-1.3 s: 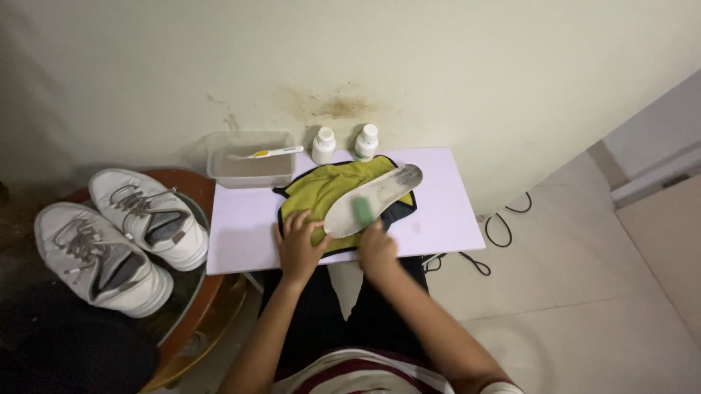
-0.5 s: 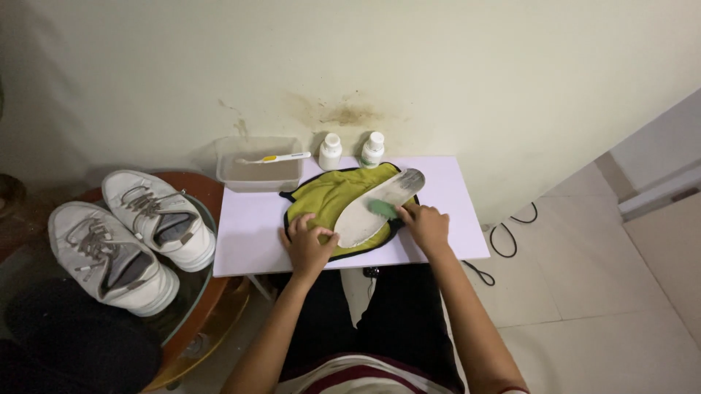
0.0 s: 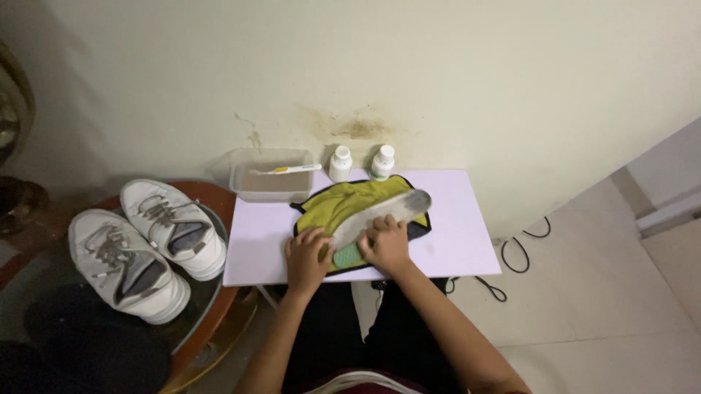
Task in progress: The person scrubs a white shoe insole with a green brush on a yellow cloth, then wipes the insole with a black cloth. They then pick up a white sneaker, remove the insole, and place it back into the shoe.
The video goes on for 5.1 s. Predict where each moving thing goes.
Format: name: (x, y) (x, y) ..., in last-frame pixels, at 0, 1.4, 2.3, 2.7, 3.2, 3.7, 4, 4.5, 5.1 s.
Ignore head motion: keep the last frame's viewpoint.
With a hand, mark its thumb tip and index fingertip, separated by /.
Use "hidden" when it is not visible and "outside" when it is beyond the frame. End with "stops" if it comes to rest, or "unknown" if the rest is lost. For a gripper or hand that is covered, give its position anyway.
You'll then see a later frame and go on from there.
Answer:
green scrub brush: (353, 254) (384, 222) (378, 209) (372, 211) (346, 233) (347, 250) (371, 233) (350, 252) (406, 219)
left hand: (333, 247)/(332, 241) (336, 250)/(328, 236) (338, 252)/(332, 243) (336, 254)/(316, 229) (335, 254)/(319, 230) (333, 261)/(329, 242) (338, 257)/(338, 241) (333, 262)/(339, 241) (339, 257)/(330, 236)
right hand: (363, 238)/(369, 241) (399, 208)/(404, 217) (394, 199)/(405, 206) (389, 201)/(400, 208) (362, 217)/(370, 226) (359, 233)/(369, 240) (391, 224)/(398, 229) (365, 239)/(372, 244) (428, 211)/(432, 220)

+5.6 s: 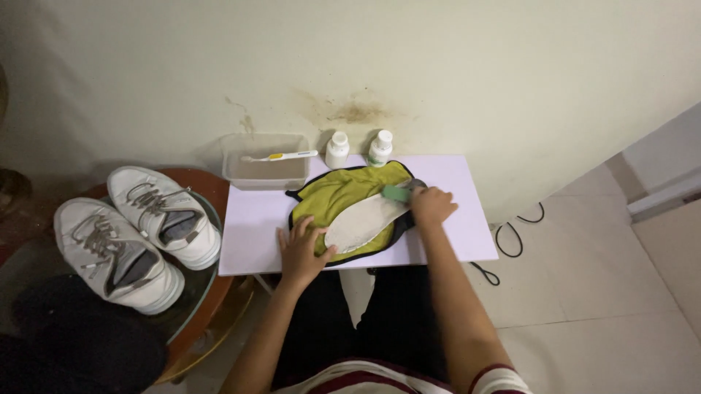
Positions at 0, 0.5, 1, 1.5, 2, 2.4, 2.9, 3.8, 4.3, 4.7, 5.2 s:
green scrub brush: (401, 195) (385, 195) (362, 208) (348, 227) (350, 241) (353, 245) (357, 234) (361, 216) (375, 204) (378, 198) (410, 204)
left hand: (336, 247)/(326, 232) (335, 248)/(324, 232) (337, 246)/(319, 218) (337, 246)/(318, 216) (334, 249)/(333, 227) (333, 249)/(334, 227) (334, 247)/(330, 225) (335, 248)/(318, 215) (333, 248)/(318, 215) (332, 247)/(319, 214) (335, 248)/(324, 227)
right hand: (423, 189)/(428, 199) (405, 186)/(411, 194) (381, 199)/(387, 205) (367, 213)/(372, 219) (368, 225)/(375, 235) (368, 228)/(376, 236) (373, 216)/(382, 221) (379, 203)/(389, 211) (396, 191)/(402, 202) (399, 190)/(405, 200) (435, 198)/(434, 212)

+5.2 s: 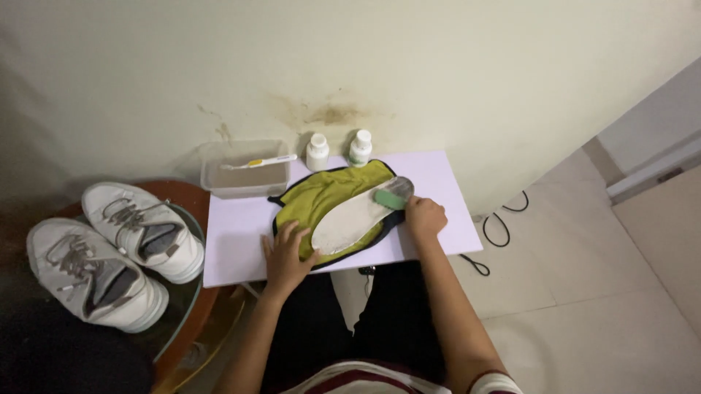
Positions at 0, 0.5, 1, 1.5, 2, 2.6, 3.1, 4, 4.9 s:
green scrub brush: (393, 202) (383, 219) (399, 194) (380, 202) (370, 210) (341, 235) (362, 236) (358, 230) (359, 222)
white shoe insole: (360, 216) (339, 226) (349, 219) stops
left hand: (320, 251)/(308, 230) (292, 252)/(282, 238) (335, 252)/(322, 231) stops
right hand: (417, 195)/(418, 209) (390, 236)/(394, 238) (405, 214)/(406, 202) (380, 222)/(384, 210) (372, 233)/(372, 218) (345, 271)/(348, 244) (361, 273)/(362, 246) (350, 259)/(361, 239) (356, 252)/(360, 229)

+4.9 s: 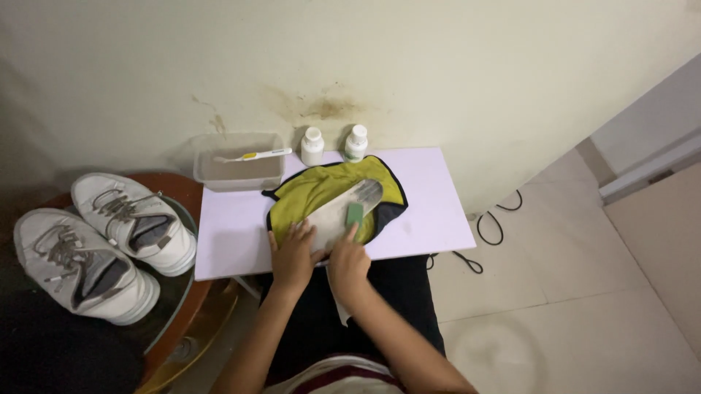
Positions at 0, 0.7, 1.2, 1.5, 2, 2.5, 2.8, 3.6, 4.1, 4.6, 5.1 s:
green scrub brush: (354, 218) (376, 187) (372, 179) (357, 210) (361, 211) (367, 199) (358, 205) (356, 202) (337, 220) (339, 224) (363, 209)
right hand: (351, 248)/(355, 224) (377, 207)/(380, 192) (373, 196)/(375, 183) (355, 239)/(356, 220) (369, 241)/(363, 217) (375, 227)/(370, 204) (372, 240)/(364, 213) (362, 233)/(359, 212) (347, 256)/(343, 226) (346, 259)/(343, 231) (359, 235)/(358, 229)

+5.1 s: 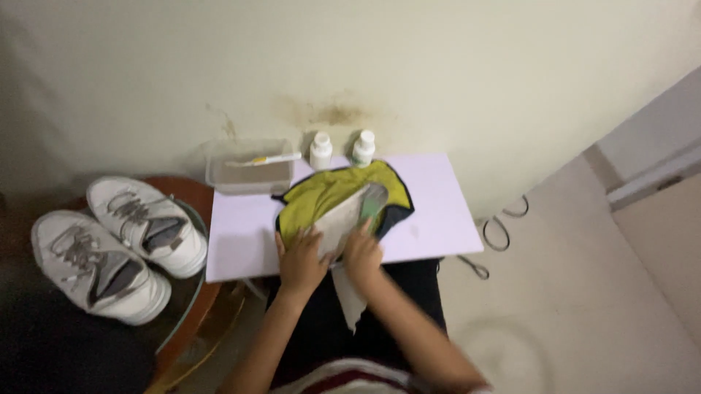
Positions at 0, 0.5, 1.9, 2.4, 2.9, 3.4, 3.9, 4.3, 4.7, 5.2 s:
green scrub brush: (369, 210) (373, 194) (356, 207) (375, 197) (273, 158) (254, 168) stops
white shoe insole: (346, 217) (344, 216) (344, 215) (345, 215) (341, 209) (349, 201) (349, 201) (349, 201) (362, 198) (360, 193)
left hand: (331, 253)/(321, 234) (333, 250)/(322, 232) (334, 250)/(320, 231) (333, 250)/(319, 231) (322, 253)/(314, 235) (295, 219)/(273, 215) (332, 222)/(333, 210) (313, 219)/(306, 200) (347, 246)/(343, 224) (341, 248)/(338, 225)
right hand: (365, 235)/(365, 230) (371, 215)/(370, 197) (368, 247)/(363, 215) (387, 232)/(384, 205) (283, 184)/(285, 165) (387, 205)/(415, 206) (402, 202)/(402, 197) (404, 220)/(400, 216) (388, 221)/(391, 224) (357, 209)/(361, 198)

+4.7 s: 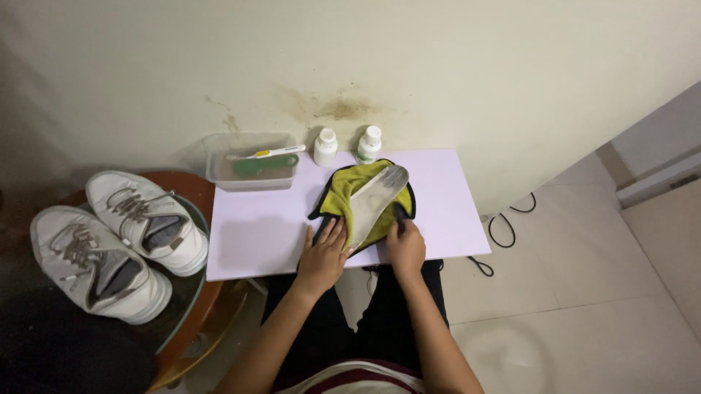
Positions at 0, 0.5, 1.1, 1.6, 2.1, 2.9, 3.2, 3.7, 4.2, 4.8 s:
left hand: (352, 250)/(349, 226) (346, 251)/(343, 228) (345, 255)/(343, 235) (341, 256)/(341, 236) (338, 260)/(336, 241) (358, 245)/(352, 233) (348, 265)/(348, 250) (346, 264)/(346, 249) (337, 259)/(336, 239) (346, 253)/(346, 238)
right hand: (395, 225)/(398, 227) (364, 212)/(368, 200) (351, 208)/(353, 199) (354, 206)/(353, 194) (354, 213)/(352, 200) (365, 223)/(354, 215) (371, 223)/(355, 225) (379, 220)/(356, 223) stops

